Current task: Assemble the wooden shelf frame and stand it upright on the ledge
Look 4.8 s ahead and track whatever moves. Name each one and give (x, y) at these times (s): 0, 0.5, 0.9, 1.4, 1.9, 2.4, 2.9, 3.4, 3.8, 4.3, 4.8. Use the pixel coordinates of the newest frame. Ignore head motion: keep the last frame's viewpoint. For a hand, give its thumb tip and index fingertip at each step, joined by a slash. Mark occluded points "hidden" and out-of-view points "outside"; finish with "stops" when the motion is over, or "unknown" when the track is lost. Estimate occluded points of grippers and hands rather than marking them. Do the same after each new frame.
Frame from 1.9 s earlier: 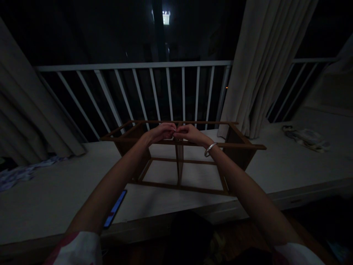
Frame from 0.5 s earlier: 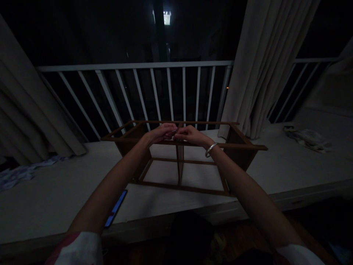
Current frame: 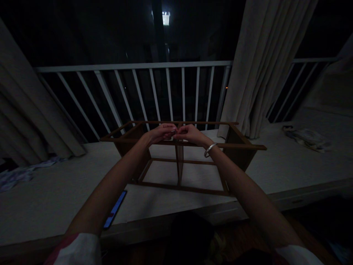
left hand: (175, 129)/(176, 132) (175, 131)/(179, 130) (175, 132)/(174, 135) (175, 130)/(174, 134) (175, 130)/(174, 131) (173, 126)/(173, 129) (169, 124)/(170, 128) (171, 132)/(174, 133) (169, 131)/(175, 131) (172, 135)/(175, 134) (172, 136)/(175, 132)

